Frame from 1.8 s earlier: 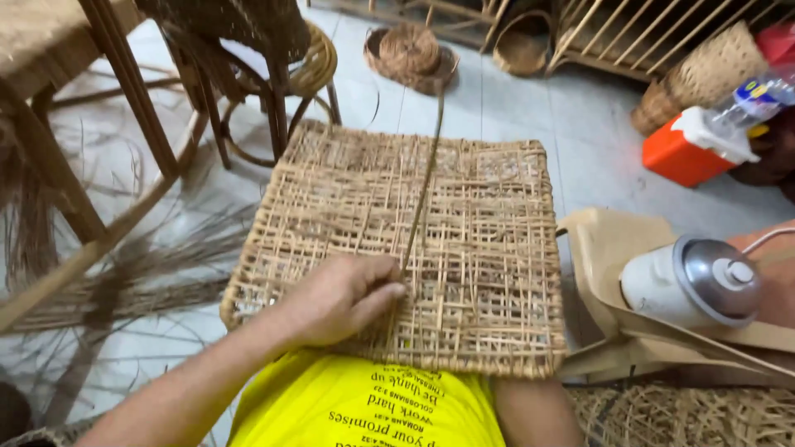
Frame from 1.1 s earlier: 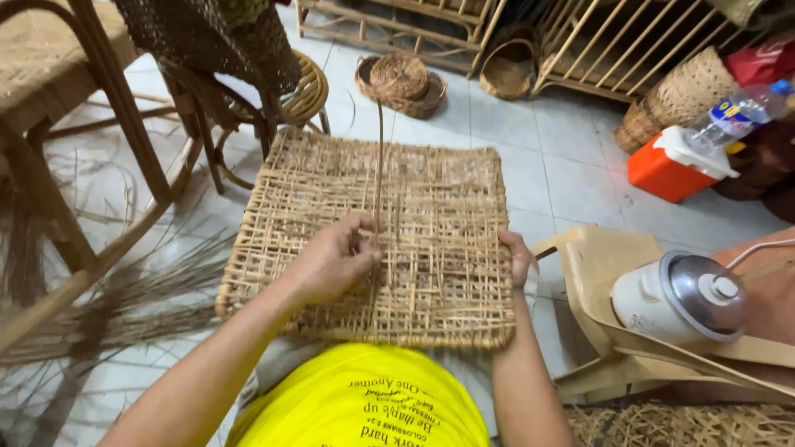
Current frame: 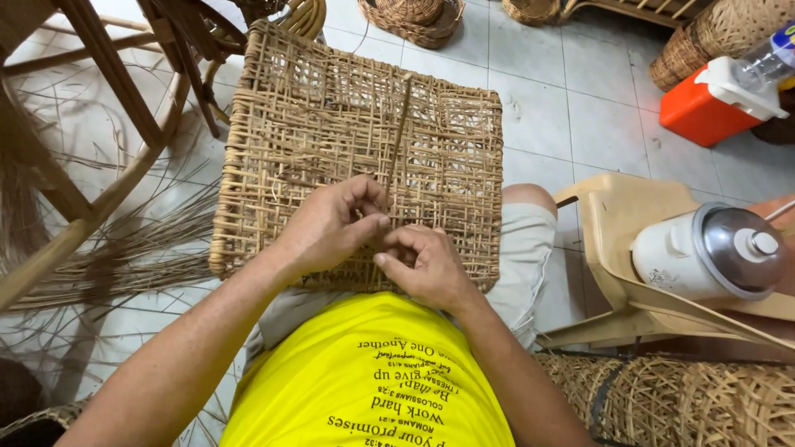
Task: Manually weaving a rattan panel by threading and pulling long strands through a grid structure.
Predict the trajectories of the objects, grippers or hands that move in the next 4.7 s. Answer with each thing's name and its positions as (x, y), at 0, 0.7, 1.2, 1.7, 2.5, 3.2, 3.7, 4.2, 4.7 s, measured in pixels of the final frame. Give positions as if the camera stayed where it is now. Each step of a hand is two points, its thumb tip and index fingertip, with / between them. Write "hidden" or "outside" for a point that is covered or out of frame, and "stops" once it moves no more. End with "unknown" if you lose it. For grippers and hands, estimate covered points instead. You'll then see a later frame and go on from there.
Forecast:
thin rattan strand: (390, 180) (376, 190) (394, 177) (409, 167) (434, 198) (408, 165) (414, 158) (447, 172) (449, 167)
left hand: (380, 222)/(388, 209) (310, 248)/(311, 246) (320, 238)/(312, 236) (323, 241)/(323, 227) (368, 276)/(345, 256) (373, 283)/(349, 257) (365, 276)/(356, 265) (376, 283)/(368, 268) (419, 314)/(409, 311)
right hand: (377, 259)/(381, 251) (371, 227)/(375, 229) (381, 213)/(386, 217) (387, 207)/(389, 210) (422, 203)/(420, 205) (407, 147)/(404, 152) (415, 140)/(415, 146) (457, 147)/(457, 150) (456, 148)/(461, 159)

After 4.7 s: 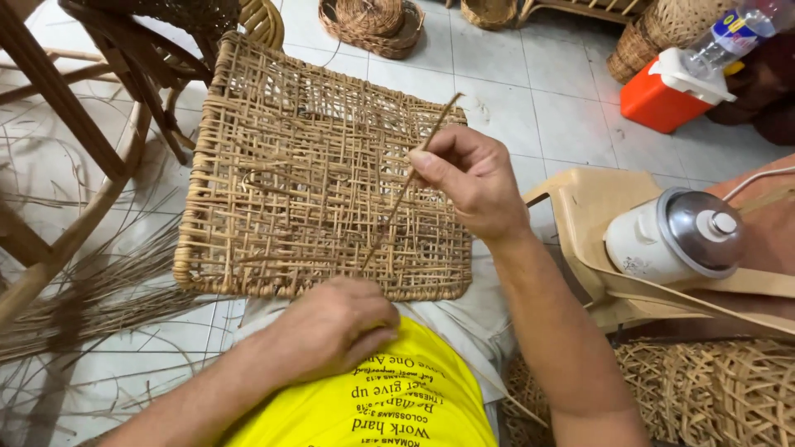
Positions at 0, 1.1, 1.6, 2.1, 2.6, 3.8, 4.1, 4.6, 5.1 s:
square woven rattan panel: (330, 174) (329, 178) (337, 178) (350, 184) (332, 179) (340, 177) stops
thin rattan strand: (410, 178) (415, 199) (413, 201) (414, 186) (397, 180) (401, 184) (385, 202) (389, 351) (385, 332)
left hand: (397, 326)/(387, 324) (207, 276)/(201, 280) (315, 295)/(306, 294) (309, 291)/(298, 291) (313, 297)/(299, 300) (348, 298)/(343, 294) (347, 298)/(345, 294) (354, 295)/(342, 273) (351, 293)/(347, 277)
right hand: (415, 158)/(421, 169) (425, 177)/(425, 179) (421, 178)/(418, 180) (427, 155)/(426, 158) (406, 144)/(407, 148) (414, 157)/(414, 139) (394, 196)/(374, 182) (384, 297)/(378, 294) (382, 275)/(375, 273)

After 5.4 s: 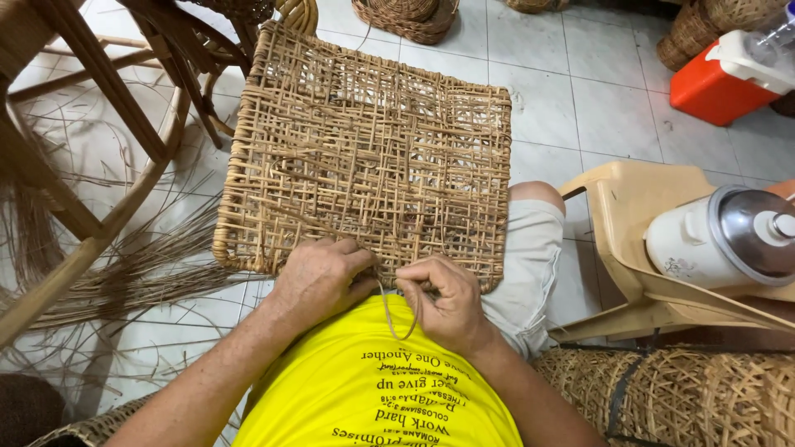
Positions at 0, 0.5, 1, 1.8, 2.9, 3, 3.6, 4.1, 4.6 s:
right hand: (399, 277)/(396, 274) (393, 291)/(389, 290) (393, 269)/(390, 261) (387, 288)/(383, 293) (390, 288)/(384, 291) (390, 293)/(385, 298) stops

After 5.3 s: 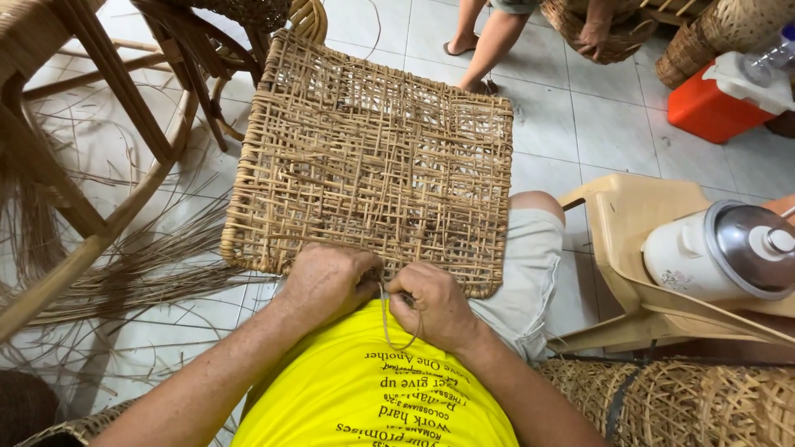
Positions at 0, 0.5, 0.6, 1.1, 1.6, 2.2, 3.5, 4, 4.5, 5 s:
thin rattan strand: (400, 349) (401, 351) (400, 352) (400, 355) (410, 334) (406, 344) (400, 350) stops
right hand: (392, 293)/(391, 295) (391, 297)/(394, 302) (390, 297)/(394, 302) (395, 296)/(396, 302) (409, 282)/(397, 274) (398, 284)/(385, 281) (384, 295)/(376, 299) (383, 294)/(378, 299) (391, 299)/(386, 302) (392, 301)/(385, 303)

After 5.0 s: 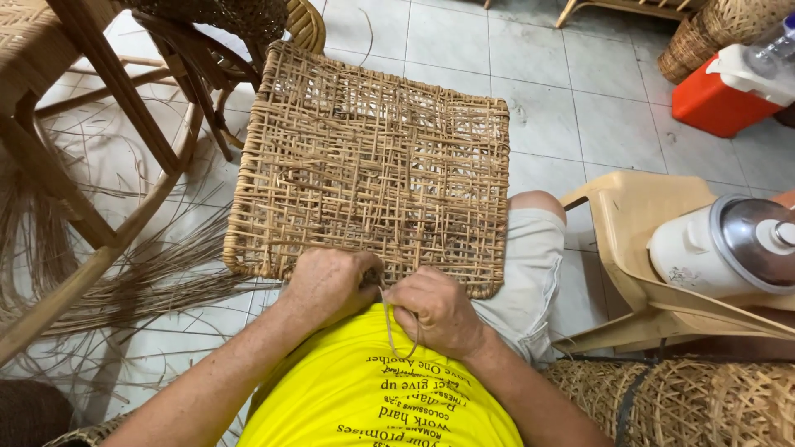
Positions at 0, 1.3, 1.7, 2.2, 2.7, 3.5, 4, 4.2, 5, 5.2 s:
thin rattan strand: (402, 358) (399, 356) (396, 359) (396, 350) (393, 339) (382, 275) (387, 232) (386, 233) (385, 201) (396, 185)
left hand: (379, 291)/(373, 273) (374, 296)/(369, 278) (373, 270)/(367, 271) (379, 269)/(366, 264) (376, 261)/(364, 254) (383, 332)/(374, 338) (378, 327)/(380, 318) (374, 324)/(382, 302) (356, 302)/(361, 275) (361, 302)/(365, 273)
right hand: (392, 304)/(386, 306) (391, 300)/(394, 308) (390, 300)/(394, 307) (388, 297)/(388, 301) (381, 268)/(373, 258) (381, 224)/(384, 231) (398, 158)/(401, 167) (391, 167)/(392, 172) (391, 171)/(397, 195) (397, 140)/(410, 166)

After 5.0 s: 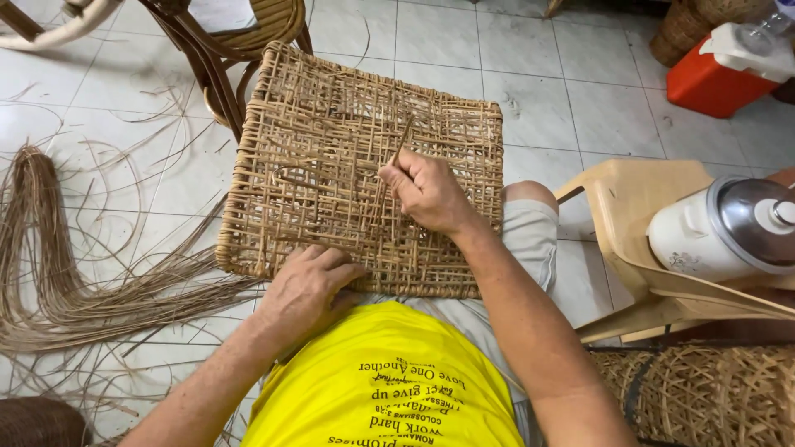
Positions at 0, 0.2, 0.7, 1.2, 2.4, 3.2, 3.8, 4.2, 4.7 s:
thin rattan strand: (380, 199) (391, 182) (376, 195) (383, 189) (417, 185) (419, 209) (395, 246) stops
left hand: (357, 301)/(360, 274) (362, 300)/(364, 272) (370, 297)/(362, 269) (369, 289)/(367, 273) (338, 259)/(336, 255) (337, 262)/(327, 261) (349, 247)/(342, 241) (344, 248)/(336, 235) (345, 246)/(338, 232)
right hand: (384, 167)/(392, 192) (389, 137)/(404, 162) (373, 205)/(392, 223) (375, 199)/(394, 216) (416, 195)/(411, 179) (420, 191)/(416, 172) (415, 237)/(406, 233) (410, 228)/(400, 225) (413, 230)/(403, 228)

